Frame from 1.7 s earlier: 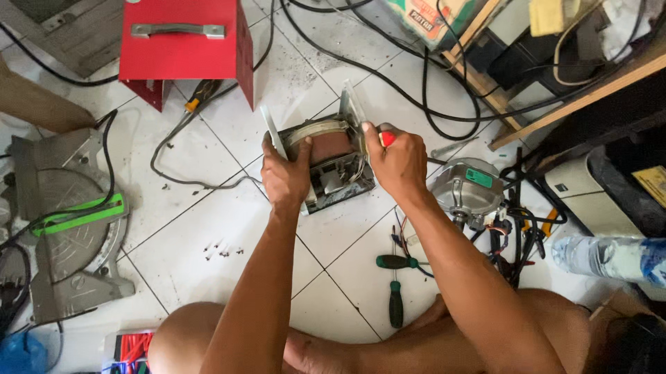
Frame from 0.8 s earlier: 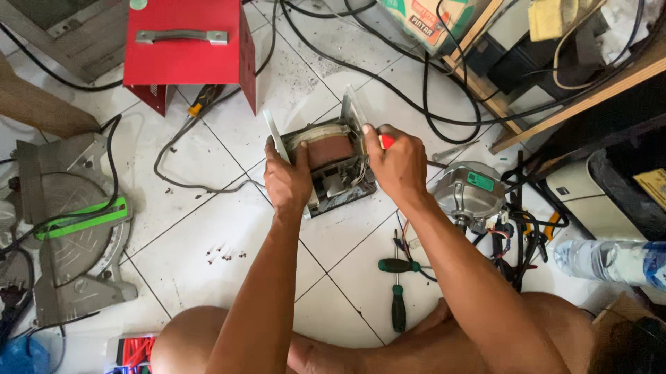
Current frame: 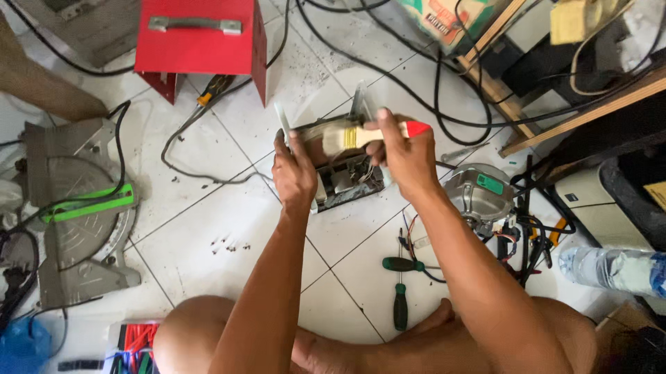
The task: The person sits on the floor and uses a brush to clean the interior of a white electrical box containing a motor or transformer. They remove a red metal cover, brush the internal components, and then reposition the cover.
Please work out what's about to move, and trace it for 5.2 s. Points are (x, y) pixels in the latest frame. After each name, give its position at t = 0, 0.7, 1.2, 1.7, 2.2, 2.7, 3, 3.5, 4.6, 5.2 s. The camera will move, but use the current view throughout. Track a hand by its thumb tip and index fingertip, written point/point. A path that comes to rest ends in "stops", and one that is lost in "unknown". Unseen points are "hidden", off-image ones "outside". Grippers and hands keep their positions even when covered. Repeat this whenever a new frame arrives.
paintbrush with red-tipped wooden handle: (373, 134) (304, 125) (314, 110) (332, 104) (368, 113) (385, 127) (365, 150) (377, 197) (372, 214) (376, 211)
left hand: (294, 139)/(282, 138) (277, 138)/(284, 138) (277, 136)/(283, 139) (291, 152)/(278, 139) (310, 132)/(280, 135) (331, 143)/(280, 130) stops
right hand: (378, 120)/(368, 131) (286, 115)/(304, 128) (293, 109)/(311, 126) (308, 105)/(325, 126) (347, 101)/(360, 125) (373, 116)/(388, 131) (360, 151)/(369, 149) (369, 200)/(376, 193) (363, 224)/(365, 207) (368, 222)/(366, 208)

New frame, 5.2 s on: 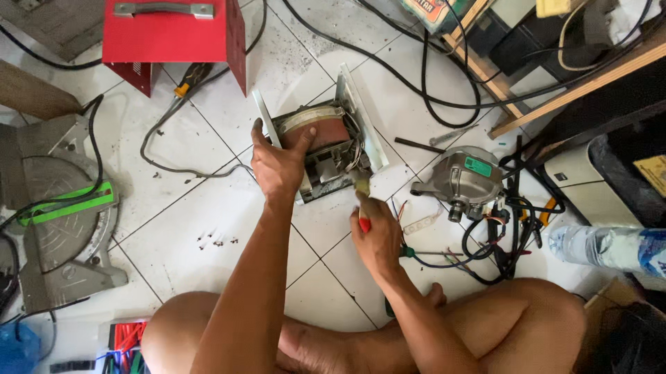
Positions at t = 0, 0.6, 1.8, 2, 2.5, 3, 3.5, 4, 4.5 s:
paintbrush with red-tipped wooden handle: (363, 199) (358, 196) (362, 197) (364, 191) (356, 188) (341, 214) (352, 203) (384, 222) (384, 225)
left hand: (313, 131)/(258, 122) (312, 130)/(258, 122) (312, 130)/(258, 122) (312, 130)/(258, 121) (313, 130)/(258, 121) (311, 129)/(257, 121) (311, 128)/(257, 120) (316, 197)/(268, 159) (336, 196)/(314, 180)
right hand: (355, 211)/(353, 197) (353, 209)/(353, 196) (351, 206)/(348, 194) (354, 198)/(352, 188) (347, 192)/(355, 196) (336, 221)/(332, 211) (346, 213)/(346, 194) (380, 230)/(379, 221) (380, 231)/(380, 221)

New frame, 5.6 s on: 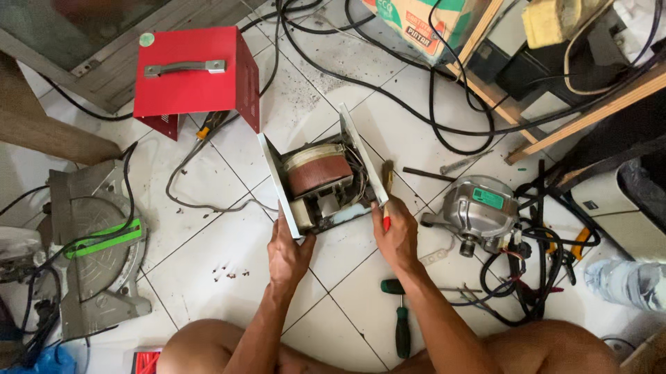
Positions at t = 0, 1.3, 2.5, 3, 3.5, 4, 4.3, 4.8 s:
open white metal box with copper transformer: (323, 181) (313, 153) (311, 150) (312, 151) (313, 149) (307, 150) (306, 151) (306, 156)
paintbrush with red-tipped wooden handle: (387, 193) (366, 141) (301, 160) (318, 159) (300, 169) (306, 162) (296, 174) (304, 152)
left hand: (311, 237)/(280, 201) (273, 102)/(274, 129) (272, 98)/(270, 125) (273, 101)/(271, 129) (272, 101)/(270, 128) (236, 93)/(273, 125) (231, 93)/(275, 126) (238, 97)/(278, 132)
right hand: (375, 206)/(380, 203) (359, 142)/(370, 148) (297, 160)/(322, 171) (306, 155)/(313, 163) (297, 163)/(304, 169) (302, 155)/(306, 163) (288, 169)/(302, 175) (296, 148)/(304, 145)

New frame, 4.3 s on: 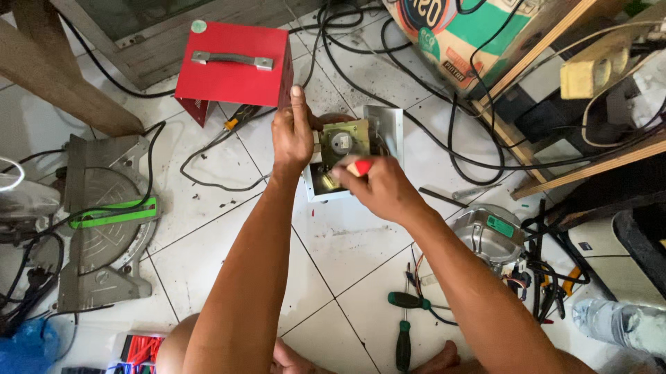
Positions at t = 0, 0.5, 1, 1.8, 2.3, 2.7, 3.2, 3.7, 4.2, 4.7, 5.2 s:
paintbrush with red-tipped wooden handle: (346, 173) (357, 154) (358, 170) (344, 180) (362, 165) (361, 177) (366, 175) (378, 152) (380, 172) (352, 245) (337, 264)
left hand: (296, 87)/(325, 126) (302, 93)/(327, 132) (307, 108)/(315, 144) (308, 108)/(315, 143) (308, 105)/(314, 141) (309, 104)/(315, 139) (307, 101)/(315, 136) (308, 97)/(318, 131) (307, 94)/(319, 127) (305, 88)/(303, 103) (306, 86)/(319, 128)
right hand: (340, 168)/(349, 176) (353, 149)/(356, 147) (345, 177)/(337, 178) (336, 188)/(353, 196) (355, 175)/(373, 181) (353, 181)/(369, 190) (360, 184)/(384, 187) (361, 158)/(384, 168) (372, 178)/(390, 184) (350, 254)/(350, 233) (344, 269)/(336, 252)

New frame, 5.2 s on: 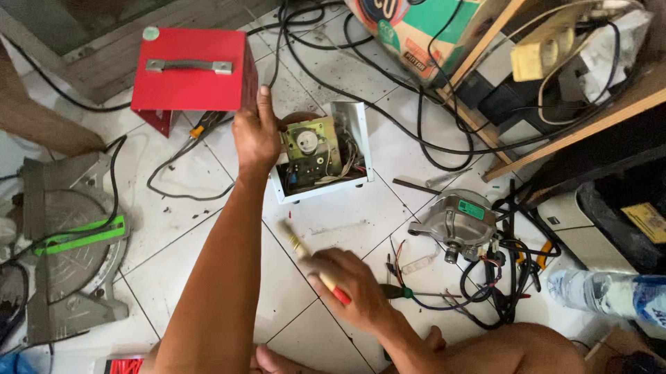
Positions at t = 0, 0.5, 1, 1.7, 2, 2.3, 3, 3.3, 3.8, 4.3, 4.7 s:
paintbrush with red-tipped wooden handle: (312, 264) (340, 255) (349, 223) (458, 131) (459, 127) (432, 167) (387, 227) (373, 231) (367, 234) stops
left hand: (263, 87)/(283, 129) (267, 87)/(285, 124) (273, 85)/(269, 94) (281, 95)/(277, 103) (277, 98)/(274, 101) (279, 97)/(276, 101) (278, 97)/(279, 101) (277, 96)/(277, 99) stops
right hand: (319, 268)/(310, 252) (327, 259)/(321, 252) (327, 229)/(322, 218) (425, 119)/(406, 128) (431, 117)/(418, 134) (416, 149)/(403, 171) (360, 250)/(373, 226) (353, 263)/(361, 244) (360, 256)/(363, 245) (382, 254)/(377, 257) (374, 252)/(373, 242)

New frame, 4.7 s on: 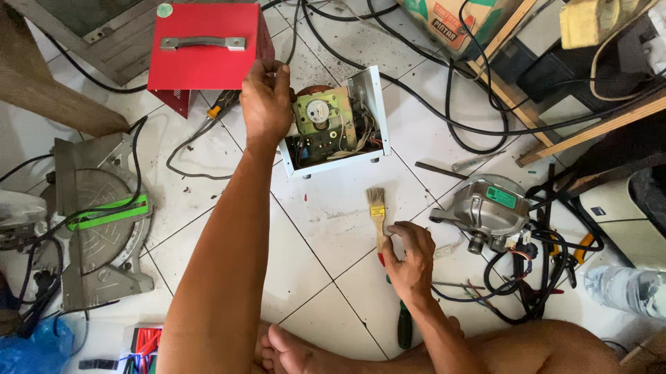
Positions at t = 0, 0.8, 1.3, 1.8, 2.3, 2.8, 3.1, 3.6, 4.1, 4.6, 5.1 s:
open white metal box with copper transformer: (333, 126) (333, 126) (333, 130) (337, 140) (339, 163) (339, 175) (338, 175) (337, 175) (336, 175) (352, 173) (356, 188)
paintbrush with red-tipped wooden handle: (379, 223) (379, 223) (379, 223) (379, 223) (379, 223) (379, 223) (379, 223) (379, 223) (379, 223) (447, 208) (478, 227)
left hand: (285, 68)/(285, 74) (285, 68)/(284, 74) (284, 72)/(284, 78) (287, 88)/(290, 88) (300, 140)/(301, 137) (311, 187)/(318, 176) (308, 189)/(316, 176) (310, 193)/(315, 180) (300, 194)/(306, 181) (308, 191)/(307, 176) (318, 216)/(296, 198)
right hand: (390, 239)/(389, 229) (390, 238)/(390, 228) (392, 237)/(394, 228) (396, 180)/(397, 168) (391, 198)/(392, 189) (391, 216)/(390, 207) (388, 218)/(388, 212) (385, 212)/(384, 221) (373, 217)/(382, 209) (376, 226)/(391, 205) (418, 221)/(415, 220)

